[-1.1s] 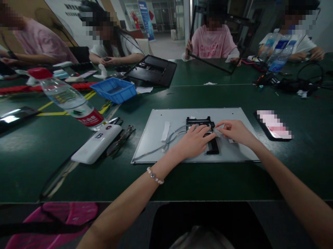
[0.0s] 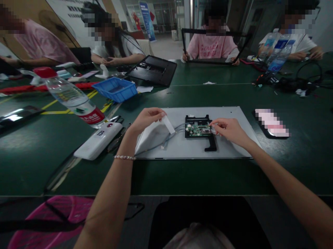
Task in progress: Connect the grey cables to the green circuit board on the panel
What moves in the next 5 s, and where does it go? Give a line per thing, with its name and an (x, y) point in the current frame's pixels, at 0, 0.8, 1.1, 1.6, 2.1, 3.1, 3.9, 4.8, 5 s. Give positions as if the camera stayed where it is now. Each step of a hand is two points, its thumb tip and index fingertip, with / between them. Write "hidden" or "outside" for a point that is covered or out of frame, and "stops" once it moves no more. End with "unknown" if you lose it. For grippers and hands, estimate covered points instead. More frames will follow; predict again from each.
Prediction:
long white tape strip: (169, 124) (175, 131) (175, 133) (175, 132) (174, 132) (175, 134) (171, 127) (167, 125) (167, 125)
left hand: (166, 117)/(166, 118) (177, 125)/(178, 122) (175, 135)/(178, 126) (174, 135)/(176, 128) (173, 132)/(176, 127) (176, 125)/(176, 123) (174, 119)/(176, 112) (194, 134)/(201, 128) (194, 135)/(201, 127)
right hand: (214, 127)/(210, 127) (206, 130)/(199, 126) (192, 141)/(183, 136) (179, 145)/(176, 145) (178, 145)/(175, 144) (212, 122)/(207, 121) (221, 128)/(219, 127) (186, 117)/(186, 112) (194, 113)/(191, 112)

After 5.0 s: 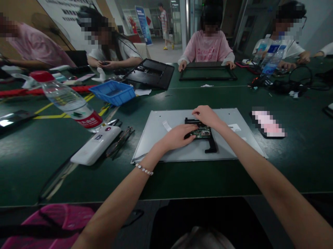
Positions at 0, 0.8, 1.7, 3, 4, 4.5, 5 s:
small white tape piece: (195, 115) (218, 116) (217, 117) (219, 118) hidden hidden (201, 117)
left hand: (195, 137)/(201, 129) (178, 118)/(174, 107) (168, 120)/(171, 112) (195, 138)/(198, 126) stops
right hand: (194, 115)/(191, 114) (220, 114)/(217, 115) (218, 118)/(216, 115) (220, 118)/(218, 119) (203, 120)/(201, 122) (203, 121)/(200, 121) (226, 124)/(222, 120)

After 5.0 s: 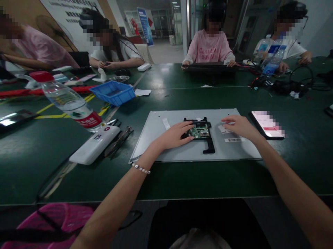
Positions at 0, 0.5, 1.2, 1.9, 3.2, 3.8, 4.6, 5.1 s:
long white tape strip: (166, 124) (166, 124) (166, 124) (166, 124) (168, 126) (173, 131) stops
short white tape piece: (223, 129) (222, 129) (212, 130) (212, 133) (213, 130) (212, 132) stops
right hand: (225, 125)/(220, 121) (224, 128)/(220, 127) (215, 130)/(212, 128) (212, 134)/(211, 133) (216, 129)/(212, 129) (215, 129)/(212, 130) (214, 131)/(210, 131) (218, 125)/(214, 125)

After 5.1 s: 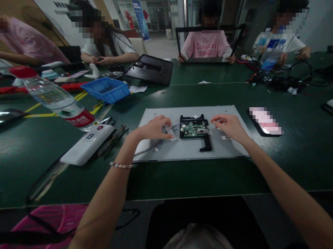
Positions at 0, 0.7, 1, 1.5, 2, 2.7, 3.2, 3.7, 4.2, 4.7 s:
long white tape strip: (170, 132) (169, 129) (167, 126) (164, 125) (162, 124) stops
short white tape piece: (210, 131) (210, 132) (212, 127) (216, 127) stops
small white tape piece: (196, 116) (196, 116) (196, 116) (196, 116) (197, 116) (211, 116) stops
left hand: (172, 136)/(171, 127) (168, 127)/(170, 126) (163, 119)/(165, 120) (182, 126)/(185, 113) (191, 140)/(195, 127) (190, 140)/(194, 126) (189, 139)/(193, 125) (187, 132)/(191, 117) (186, 133)/(185, 114) (187, 132)/(185, 114)
right hand: (215, 123)/(211, 123) (212, 134)/(209, 128) (217, 128)/(215, 125) (218, 120)/(214, 115) (196, 119)/(193, 118) (217, 117)/(211, 115) (214, 116)/(211, 115) (213, 116)/(210, 114) (211, 119)/(209, 115) (211, 117)/(209, 114)

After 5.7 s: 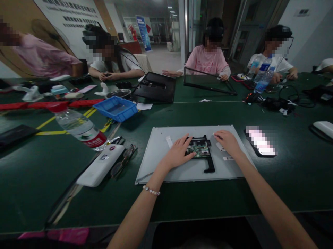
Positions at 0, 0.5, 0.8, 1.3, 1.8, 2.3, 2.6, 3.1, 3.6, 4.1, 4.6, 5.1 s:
long white tape strip: (169, 142) (169, 142) (169, 142) (169, 142) (169, 142) (169, 142) (169, 142) (169, 142) (169, 142) (172, 146) (172, 144) (174, 151)
short white tape piece: (220, 147) hidden hidden hidden (220, 145) (221, 147) (213, 150) stops
small white tape piece: (214, 136) (205, 134) (192, 135) stops
left hand: (195, 153)/(193, 137) (195, 154)/(192, 135) (195, 154)/(191, 134) (195, 154)/(191, 135) (195, 153)/(192, 135) (195, 153)/(192, 135) (195, 153)/(192, 136) (195, 153)/(193, 136) (195, 153)/(193, 136) (174, 138)/(173, 130) (168, 139)/(170, 139) (171, 145)/(170, 138)
right hand: (216, 137)/(213, 136) (207, 135)/(203, 135) (194, 137)/(192, 138) (197, 138)/(193, 135) (224, 145)/(220, 140) (220, 145)/(220, 144) (215, 150)/(212, 147) (213, 152)/(212, 151) (213, 149)/(212, 149) (214, 147)/(212, 149) stops

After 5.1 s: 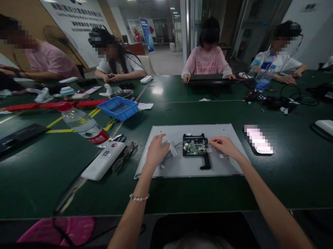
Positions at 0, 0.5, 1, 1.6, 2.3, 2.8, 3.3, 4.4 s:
left hand: (168, 143)/(168, 137) (174, 155)/(175, 148) (175, 155)/(175, 145) (177, 156)/(174, 146) (177, 156)/(175, 146) (173, 153)/(172, 144) (163, 152)/(159, 141) (163, 165)/(163, 161)

